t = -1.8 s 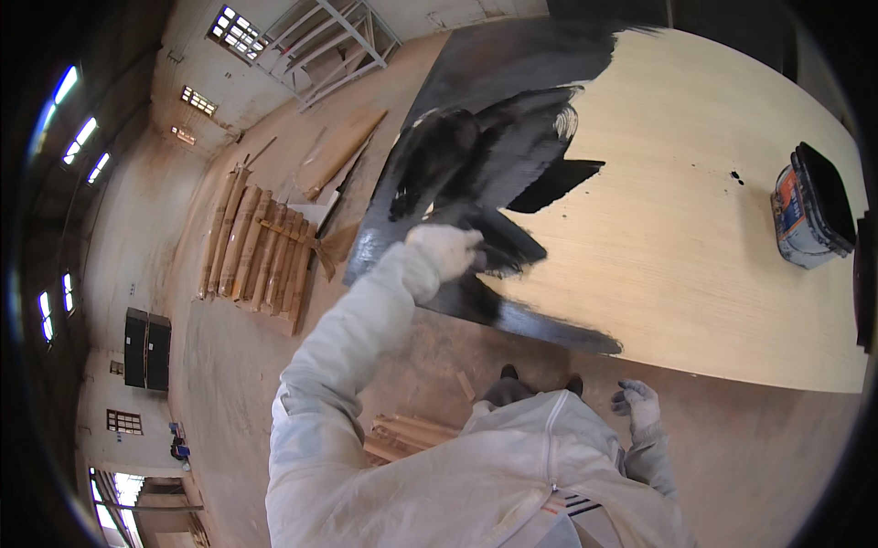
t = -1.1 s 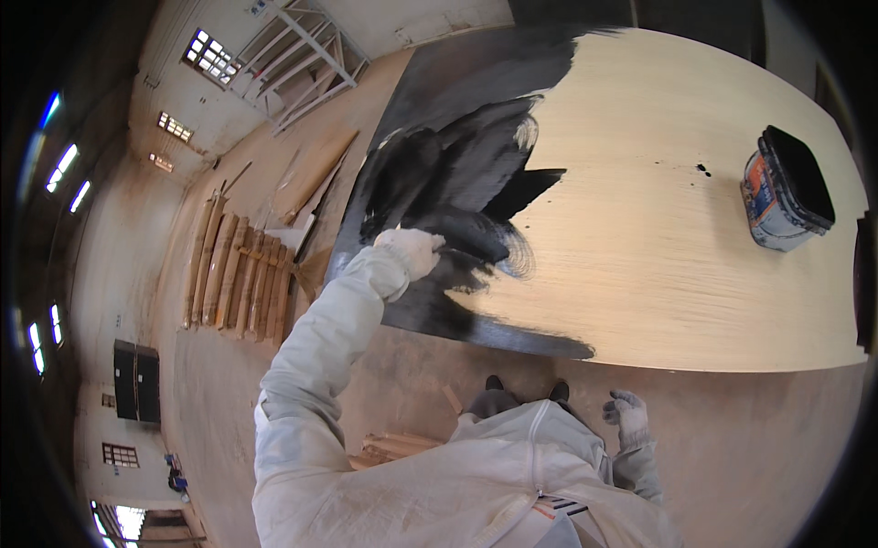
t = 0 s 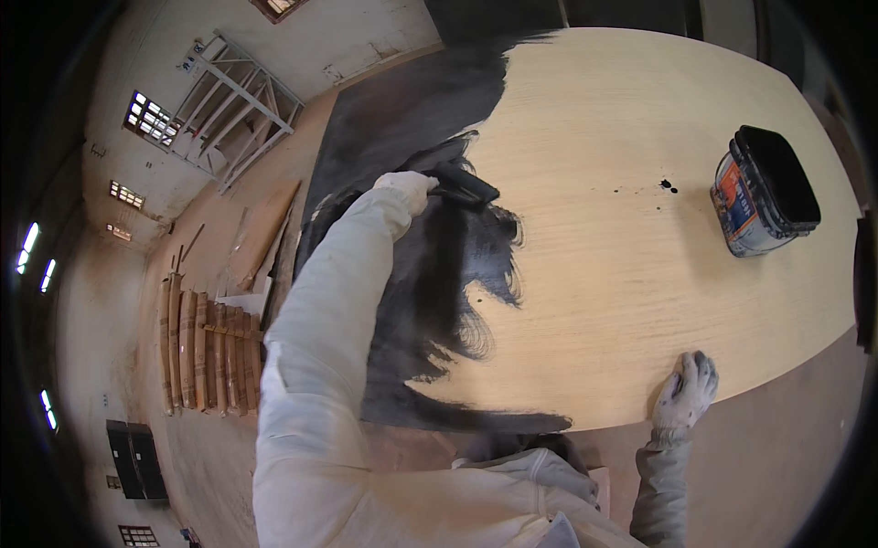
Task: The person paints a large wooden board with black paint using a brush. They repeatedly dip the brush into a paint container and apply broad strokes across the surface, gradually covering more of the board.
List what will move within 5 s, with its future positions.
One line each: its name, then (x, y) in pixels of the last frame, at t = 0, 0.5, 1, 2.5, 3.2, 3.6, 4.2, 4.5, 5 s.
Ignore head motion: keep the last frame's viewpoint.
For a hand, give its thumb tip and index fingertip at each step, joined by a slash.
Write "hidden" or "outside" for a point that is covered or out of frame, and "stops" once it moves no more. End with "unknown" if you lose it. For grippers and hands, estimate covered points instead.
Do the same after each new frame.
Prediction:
wide black paint brush: (457, 185) (486, 154) (342, 263) (351, 214) (362, 205) (370, 228) (324, 242) (319, 229) (330, 280)
left hand: (420, 197)/(434, 185) (466, 168)/(469, 163) (326, 280)/(323, 272) (323, 223)/(329, 211) (339, 218)/(345, 204) (340, 240)/(349, 223) (304, 255)/(307, 245) (303, 244)/(306, 236) (310, 300)/(315, 281)
right hand: (680, 378)/(691, 356) (685, 378)/(695, 356) (686, 372)/(697, 352) (717, 374)/(728, 350) (709, 371)/(721, 349) (706, 369)/(718, 346) (710, 370)/(722, 348) (710, 363)/(721, 341) (718, 367)/(730, 345)

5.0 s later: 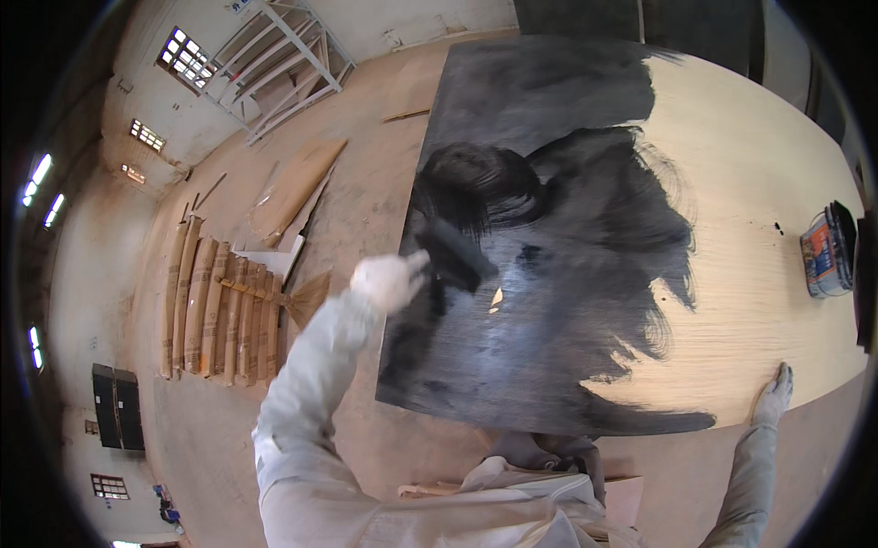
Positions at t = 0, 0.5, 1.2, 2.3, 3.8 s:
wide black paint brush: (450, 258) (462, 293) (493, 319) (539, 268) (612, 134)
left hand: (420, 279)/(425, 256) (429, 320)/(436, 297) (461, 347)/(461, 323) (524, 283)/(511, 264) (605, 143)/(591, 134)
right hand: (777, 380)/(787, 362) (778, 376)/(787, 358) (776, 370)/(785, 351) (766, 381)/(775, 356) (802, 382)/(811, 363)

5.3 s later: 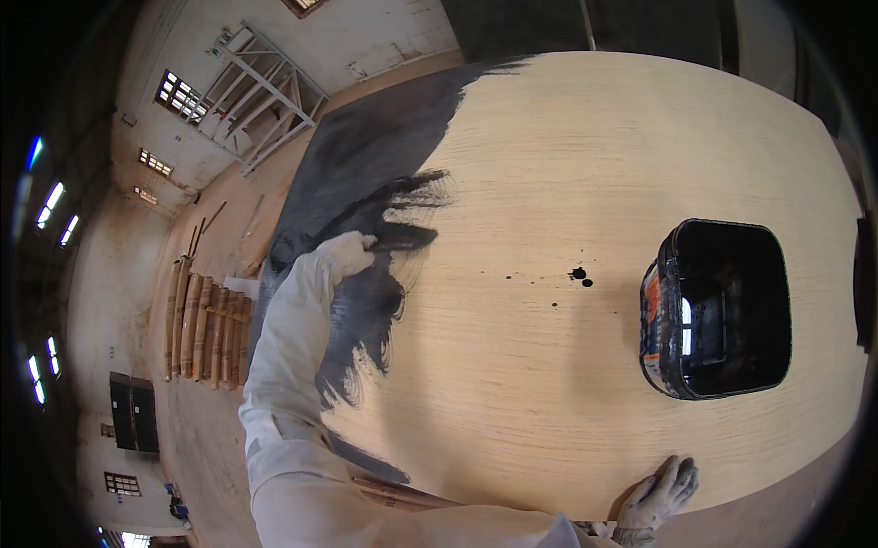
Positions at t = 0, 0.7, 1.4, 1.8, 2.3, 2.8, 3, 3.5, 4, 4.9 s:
wide black paint brush: (399, 240) (404, 212) (401, 231) (412, 229) (410, 248) (399, 245) (421, 256) (445, 362) (441, 329) (337, 391)
left hand: (370, 258)/(373, 243) (377, 229)/(382, 219) (373, 248)/(376, 234) (382, 242)/(385, 224) (376, 261)/(381, 243) (375, 258)/(379, 247) (403, 280)/(404, 266) (478, 394)/(471, 371) (441, 474)/(443, 450) (446, 499)/(453, 497)
right hand: (656, 482)/(682, 458) (658, 478)/(684, 453) (660, 476)/(684, 454) (660, 478)/(684, 455) (659, 475)/(682, 453) (659, 474)/(683, 452) (661, 472)/(684, 450) (489, 432)/(487, 398) (474, 361)/(469, 324) (347, 394)/(359, 383)

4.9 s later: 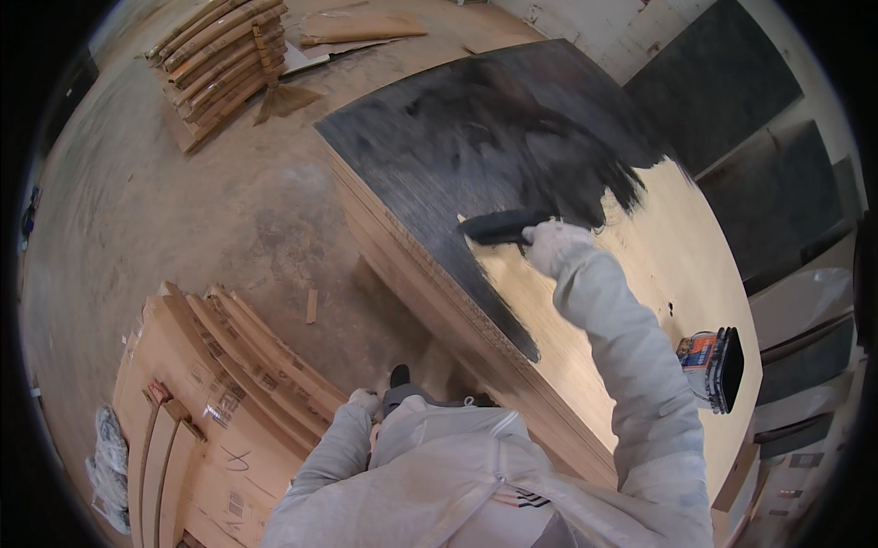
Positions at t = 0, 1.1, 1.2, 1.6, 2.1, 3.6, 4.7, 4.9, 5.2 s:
wide black paint brush: (502, 229) (528, 268) (521, 265) (516, 267) (512, 262) (602, 267) (714, 368) (705, 363) (706, 366)
left hand: (376, 394)/(378, 395) (364, 389)/(368, 388) (363, 392)/(366, 391) (373, 394)/(377, 390) (363, 397)/(367, 395) (373, 380)/(377, 381) (697, 374)/(676, 354) (701, 363)/(681, 352) (703, 370)/(691, 365)
right hand: (537, 245)/(535, 243) (567, 262)/(554, 259) (558, 253)/(549, 250) (538, 247)/(540, 236) (533, 248)/(539, 239) (643, 286)/(621, 268) (725, 382)/(722, 375) (716, 368)/(712, 361) (716, 370)/(711, 363)

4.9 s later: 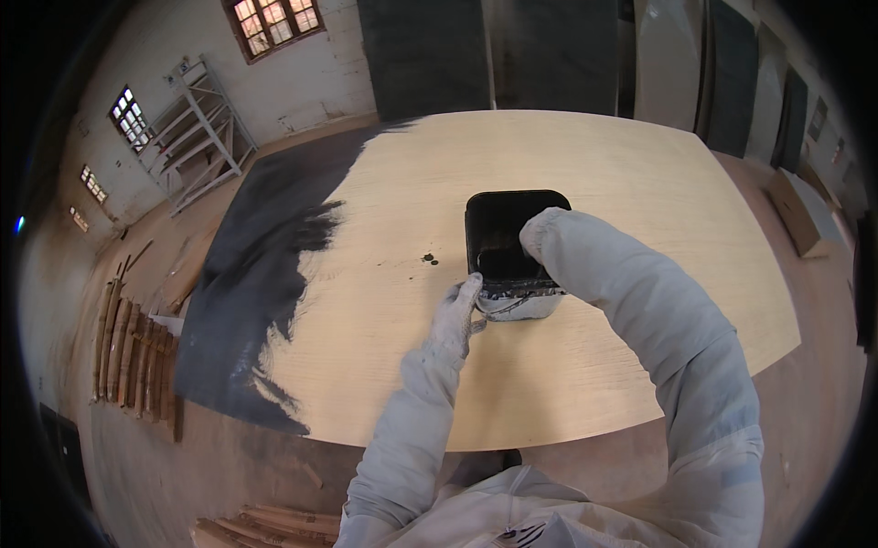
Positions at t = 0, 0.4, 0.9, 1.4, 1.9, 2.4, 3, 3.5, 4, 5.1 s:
wide black paint brush: (516, 253) (530, 248) (649, 225) (715, 241) (747, 234) (750, 222) (515, 241) (360, 227) (590, 232) (561, 273)
black paint bucket with orange and blue label: (516, 255) (525, 240) (645, 232) (707, 249) (730, 251) (717, 251) stops
left hand: (474, 276)/(472, 281) (503, 269)/(501, 274) (617, 246)/(611, 253) (688, 254)/(676, 259) (726, 255)/(712, 256) (584, 330)/(571, 320) (413, 423)/(408, 412) (419, 426)/(412, 415) (401, 426)/(397, 421) (392, 421)/(391, 414)
right hand: (535, 240)/(527, 238) (545, 238)/(537, 237) (690, 225)/(665, 215) (742, 253)/(729, 239) (762, 265)/(755, 254) (765, 255)/(760, 233) (521, 259)/(526, 244) (359, 249)/(364, 249) (591, 241)/(592, 243) (579, 301)/(575, 290)

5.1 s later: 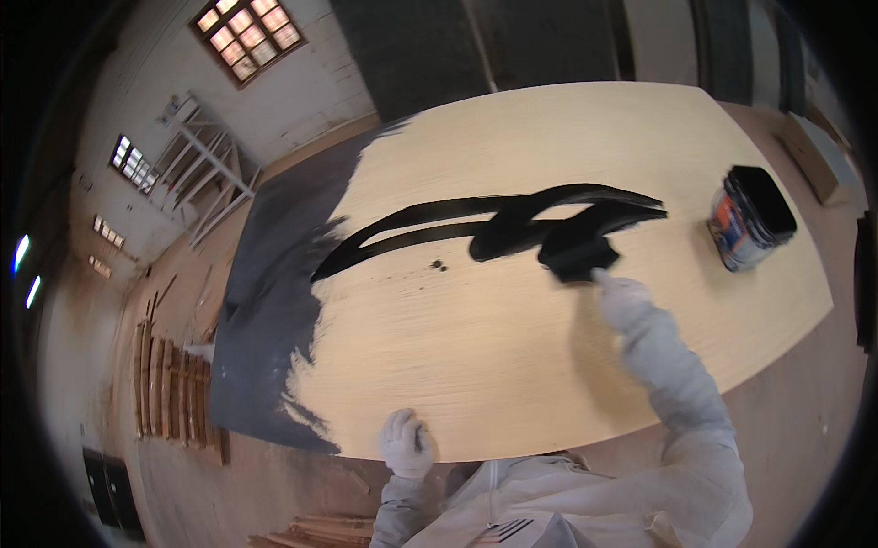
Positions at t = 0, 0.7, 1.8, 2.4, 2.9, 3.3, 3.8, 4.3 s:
wide black paint brush: (583, 260) (422, 209) (349, 256) (400, 242) (444, 262) (459, 253) (497, 238) (469, 293)
left hand: (421, 431)/(419, 425) (443, 433)/(433, 423) (459, 434)/(450, 419) (453, 437)/(445, 422) (450, 439)/(441, 425) (451, 442)/(443, 426) (452, 441)/(444, 426) (440, 440)/(433, 426)
right hand: (604, 288)/(600, 276) (430, 218)/(435, 217) (369, 261)/(363, 250) (409, 249)/(415, 247) (466, 271)/(467, 265) (478, 257)/(484, 259) (515, 245)/(522, 250) (497, 315)/(500, 309)

